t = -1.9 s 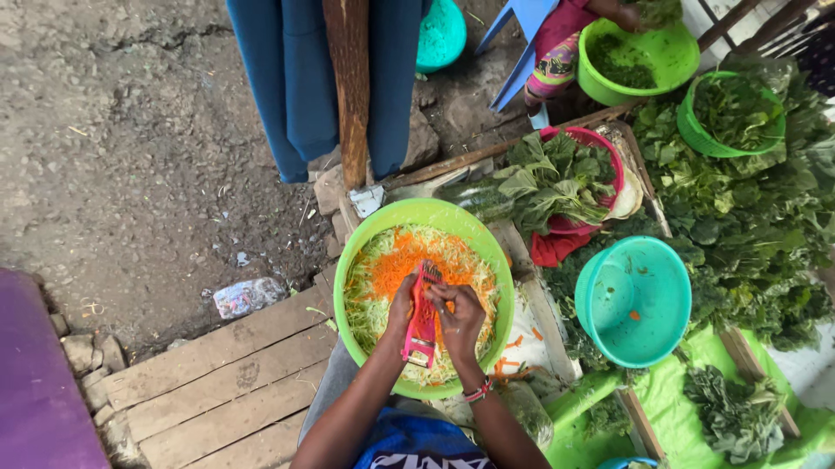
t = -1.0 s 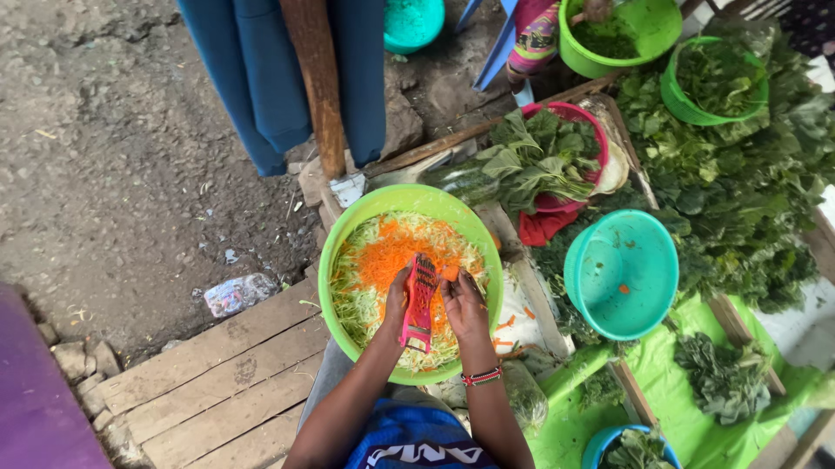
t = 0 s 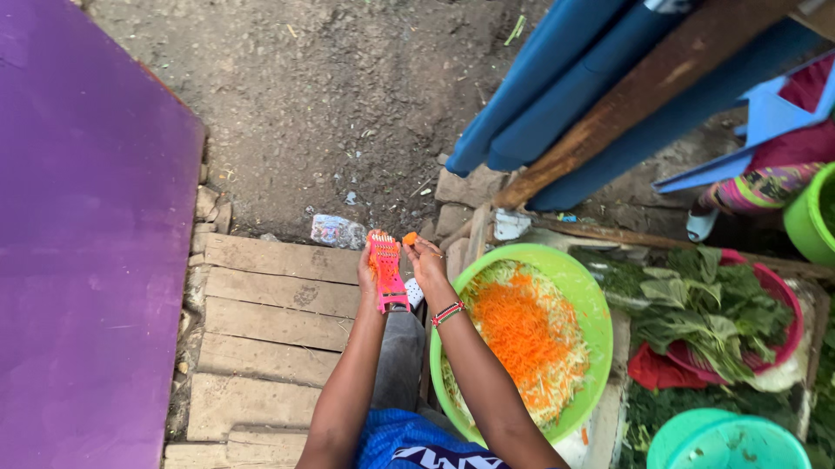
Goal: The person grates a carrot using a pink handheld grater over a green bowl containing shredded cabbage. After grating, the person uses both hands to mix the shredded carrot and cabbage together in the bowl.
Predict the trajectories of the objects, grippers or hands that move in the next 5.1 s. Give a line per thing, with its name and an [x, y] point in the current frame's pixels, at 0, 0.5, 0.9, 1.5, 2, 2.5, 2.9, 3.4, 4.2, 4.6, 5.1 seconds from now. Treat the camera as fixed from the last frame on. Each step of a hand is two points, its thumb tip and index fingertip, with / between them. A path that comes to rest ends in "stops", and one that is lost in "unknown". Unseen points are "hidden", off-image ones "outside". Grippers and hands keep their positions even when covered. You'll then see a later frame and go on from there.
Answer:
pink handheld grater: [388, 274] [398, 272] [466, 307] [530, 349] [521, 340] [515, 294] [532, 290] [567, 305] [553, 333] [595, 378] [627, 409]
small carrot stub: [410, 238] [369, 275] [333, 307] [275, 358] stops
left hand: [367, 242]/[372, 227] [377, 242]/[386, 227] [455, 265]/[472, 253] [505, 323]/[489, 294] [489, 309]/[487, 305] [469, 303]/[470, 303] [468, 303]/[470, 303] [469, 306]/[469, 306] [487, 317]/[488, 315] [573, 364]/[572, 364] [601, 403]/[601, 400]
right hand: [417, 236]/[412, 230] [430, 245]/[424, 240] [476, 337]/[467, 328] [522, 379]/[514, 372] [514, 375]/[512, 368] [514, 313]/[505, 308] [527, 320]/[520, 310] [556, 338]/[570, 327] [552, 364]/[559, 354] [595, 409]/[593, 400] [616, 430]/[613, 427]

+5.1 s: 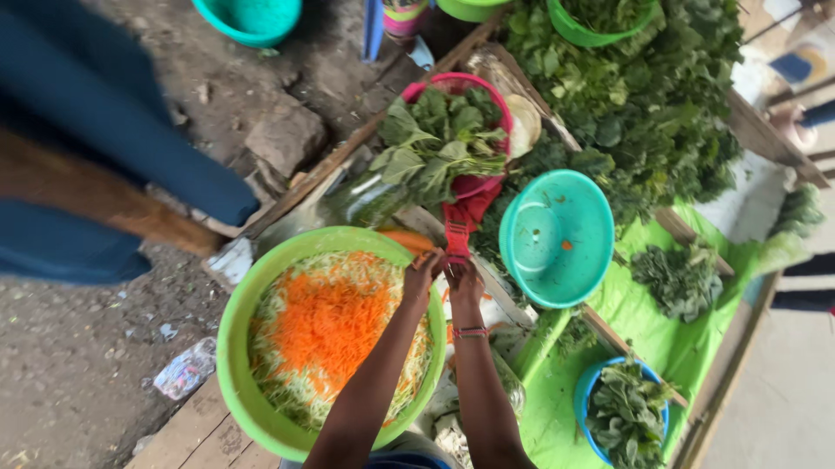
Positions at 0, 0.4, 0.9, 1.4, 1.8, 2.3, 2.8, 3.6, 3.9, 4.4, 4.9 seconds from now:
pink handheld grater: [457, 234] [457, 238] [449, 230] [443, 219] stops
pile of shredded cabbage and carrot: [337, 336] [337, 336] [337, 336] [337, 336] [337, 336] [334, 341] [328, 333] [320, 343] [337, 342] [327, 348] [330, 347]
left hand: [437, 254]/[439, 250] [432, 254]/[434, 251] [400, 278]/[404, 271] [315, 317]/[288, 317] [295, 326]/[301, 318] [317, 308]/[297, 313] [298, 304]/[302, 319] [305, 328]/[294, 307] [319, 336]/[286, 336] [319, 327]/[289, 321] [329, 355]/[292, 360]
right hand: [467, 254]/[464, 254] [462, 246]/[458, 244] [454, 269]/[459, 252] [329, 317]/[327, 293] [359, 314]/[349, 300] [332, 288]/[339, 269] [338, 283]/[340, 284] [342, 320]/[343, 293] [372, 313]/[388, 282] [357, 322]/[367, 286] [381, 346]/[395, 319]

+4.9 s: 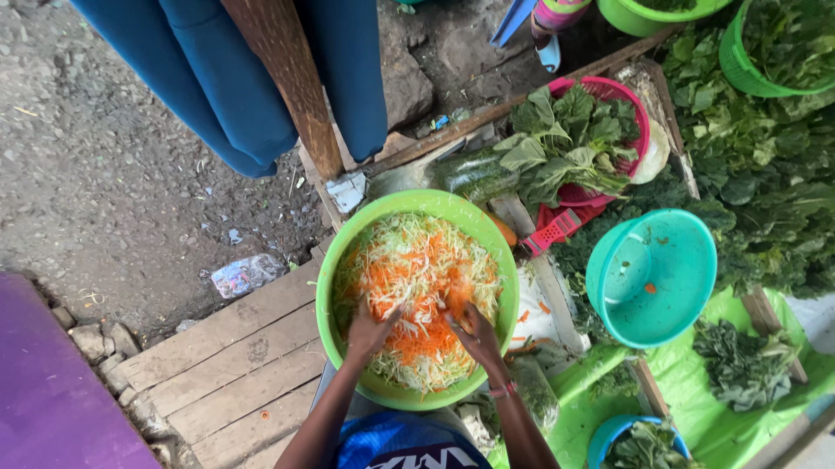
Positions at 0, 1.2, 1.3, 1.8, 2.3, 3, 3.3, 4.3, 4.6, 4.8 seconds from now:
left hand: [401, 308]/[362, 298] [389, 302]/[366, 311] [391, 299]/[377, 317] [401, 308]/[393, 296] [400, 305]/[377, 267] [405, 314]/[372, 300] [406, 324]/[364, 298] [381, 285]/[358, 264] [416, 271]/[387, 266] [419, 280]/[393, 265]
right hand: [448, 320]/[466, 302] [456, 330]/[487, 316] [463, 328]/[485, 319] [422, 308]/[448, 280] [448, 317]/[469, 284] [436, 330]/[440, 315] [435, 330]/[435, 316] [477, 284]/[495, 261] [456, 275]/[468, 246] [446, 278]/[461, 253]

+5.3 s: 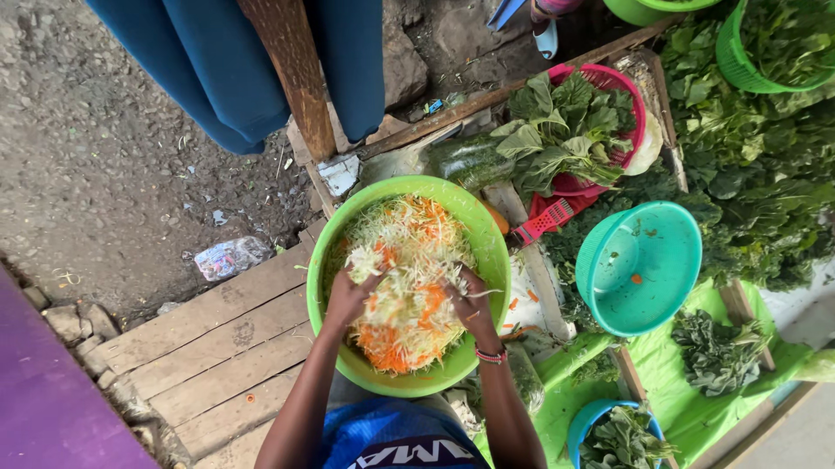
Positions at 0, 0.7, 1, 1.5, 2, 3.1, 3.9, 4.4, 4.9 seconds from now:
left hand: [378, 274]/[358, 267] [389, 240]/[362, 241] [404, 242]/[371, 230] [402, 274]/[384, 229] [391, 308]/[385, 259] [375, 336]/[347, 278] [401, 279]/[370, 240] [398, 262]/[367, 259] [396, 278]/[387, 267]
right hand: [447, 287]/[448, 271] [447, 230]/[453, 216] [436, 220]/[429, 215] [478, 242]/[450, 237] [415, 328]/[429, 282] [432, 327]/[469, 291] [436, 286]/[461, 248] [451, 249]/[468, 224] [438, 273]/[444, 248]

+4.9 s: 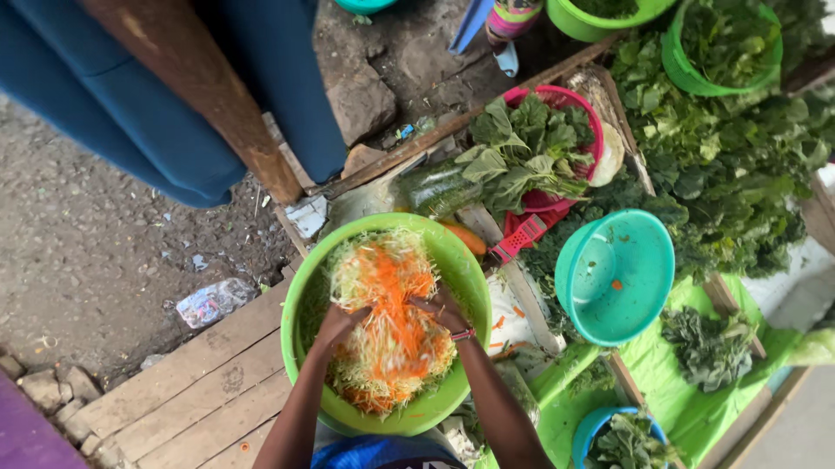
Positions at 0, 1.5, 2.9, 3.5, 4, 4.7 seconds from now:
left hand: [372, 309]/[364, 298] [373, 308]/[365, 284] [360, 318]/[340, 279] [367, 324]/[338, 320] [375, 334]/[370, 318] [360, 331]/[332, 308]
right hand: [414, 298]/[419, 271] [415, 275]/[405, 255] [426, 320]/[420, 293] [439, 333]/[433, 319] [408, 337]/[399, 327] [433, 341]/[436, 316]

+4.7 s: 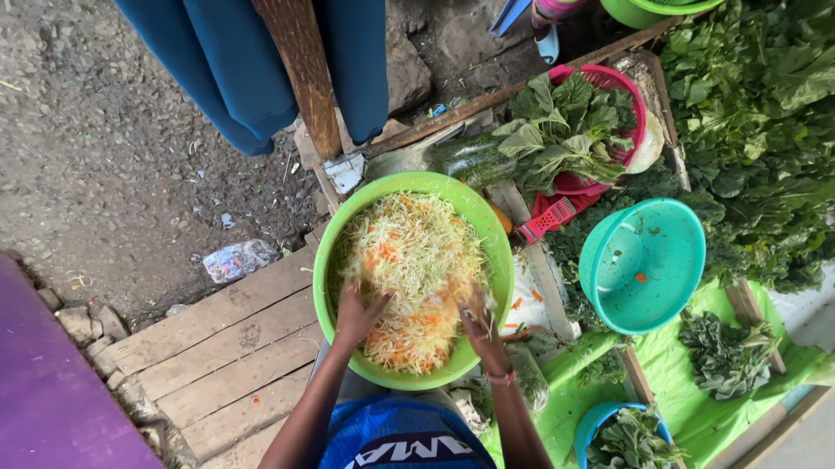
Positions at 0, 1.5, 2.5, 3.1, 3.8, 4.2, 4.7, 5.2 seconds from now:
left hand: [389, 297]/[362, 273] [363, 296]/[349, 271] [370, 276]/[367, 283] [378, 270]/[356, 273] [385, 275]/[384, 277] [386, 289]/[360, 290] [366, 272]/[342, 257] [375, 262]/[368, 290]
right hand: [456, 318]/[460, 293] [472, 286]/[459, 278] [448, 273]/[444, 260] [465, 281]/[462, 268] [452, 268]/[449, 271] [444, 297]/[453, 281] [404, 298]/[414, 269] [464, 271]/[465, 267]

